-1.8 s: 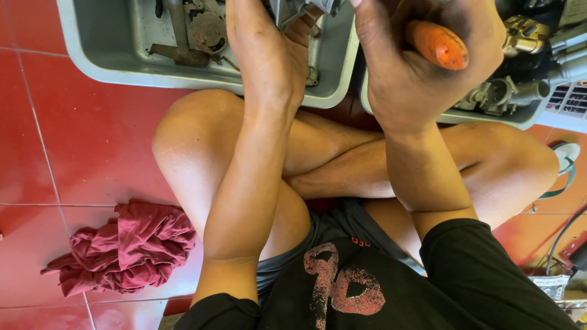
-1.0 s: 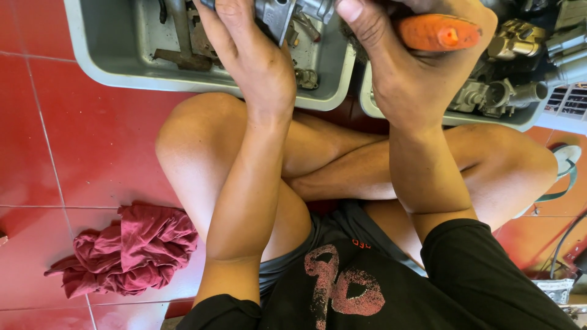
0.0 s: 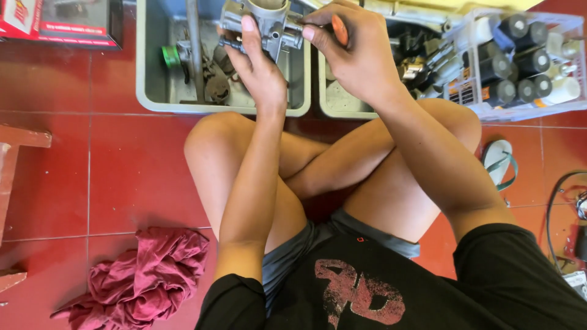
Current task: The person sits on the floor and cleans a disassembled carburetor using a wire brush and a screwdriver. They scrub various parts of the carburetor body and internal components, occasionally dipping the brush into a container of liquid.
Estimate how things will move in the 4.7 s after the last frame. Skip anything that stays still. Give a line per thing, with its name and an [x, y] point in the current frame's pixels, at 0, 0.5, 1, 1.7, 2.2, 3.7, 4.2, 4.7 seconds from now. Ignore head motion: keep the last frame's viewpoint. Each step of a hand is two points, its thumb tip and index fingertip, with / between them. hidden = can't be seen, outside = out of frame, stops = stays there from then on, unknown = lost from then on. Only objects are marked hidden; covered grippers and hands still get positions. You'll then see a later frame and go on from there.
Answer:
silver carburetor body: [266, 26] [243, 15] [261, 23] [219, 17] [158, 42] [282, 16] [305, 24] [306, 28]
orange-handled brush: [339, 30] [307, 28] [314, 30] [344, 28] [270, 99] [397, 25] [387, 35] [389, 40]
small brass needle screw: hidden hidden hidden [308, 18] hidden [338, 13] [338, 23] [343, 26]
left hand: [244, 24]/[231, 14] [218, 17]/[217, 45] [243, 18]/[234, 44] [190, 9]/outside [152, 27]/[120, 39] [276, 22]/[295, 9] [308, 35]/[301, 18] [318, 51]/[298, 19]
right hand: [305, 27]/[306, 28] [278, 10]/[279, 10] [299, 10]/[303, 19] [317, 16]/[320, 23] [279, 96]/[280, 102] [341, 24]/[351, 16] [341, 26]/[348, 20] [341, 30]/[351, 22]

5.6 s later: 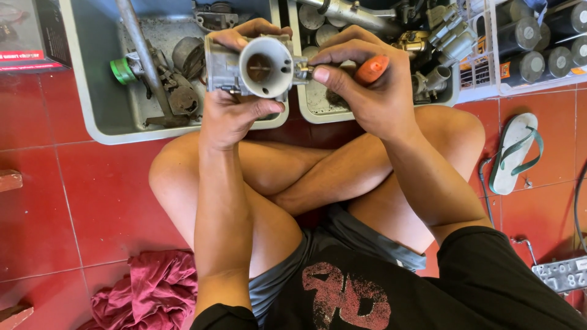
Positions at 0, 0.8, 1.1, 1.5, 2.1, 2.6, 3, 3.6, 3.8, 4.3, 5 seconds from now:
silver carburetor body: [255, 66] [263, 74] [276, 74] [278, 76] [258, 71] [270, 80] [275, 74] [263, 86] [269, 83] [267, 68] [129, 65]
orange-handled brush: [371, 71] [373, 86] [356, 73] [348, 58] [368, 79] [352, 111] [346, 87] [336, 150] [346, 115] [319, 109] [253, 51]
small brass needle screw: [308, 69] [309, 72] [306, 69] [305, 69] [304, 69] [305, 83] [305, 76] [285, 112] hidden hidden hidden
left hand: [282, 107]/[245, 47] [286, 98]/[264, 63] [297, 90]/[283, 64] [295, 89]/[290, 67] [280, 100]/[257, 51] [289, 105]/[275, 60] [297, 98]/[281, 54] [274, 107]/[262, 79] [284, 104]/[273, 75] [288, 85]/[273, 55] [130, 53]/[105, 45]
right hand: [313, 70]/[314, 65] [318, 70]/[327, 64] [310, 69]/[327, 74] [303, 75]/[322, 72] [315, 79]/[316, 64] [307, 86]/[319, 80] [311, 70]/[327, 80] [291, 120]/[292, 108] [300, 107]/[295, 102] [298, 83]/[301, 79] [240, 56]/[259, 59]

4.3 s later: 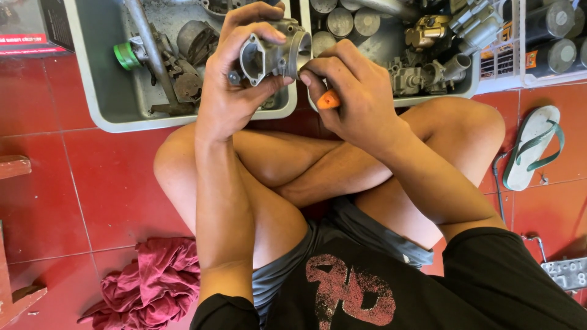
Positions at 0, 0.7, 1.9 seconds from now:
silver carburetor body: [273, 55] [128, 50] [120, 56]
orange-handled brush: [328, 100] [259, 35] [271, 49]
left hand: [296, 73]/[280, 41] [128, 37]/[102, 28] [88, 56]/[93, 60]
right hand: [307, 71]/[310, 67] [245, 40]/[265, 44] [259, 56]/[264, 49]

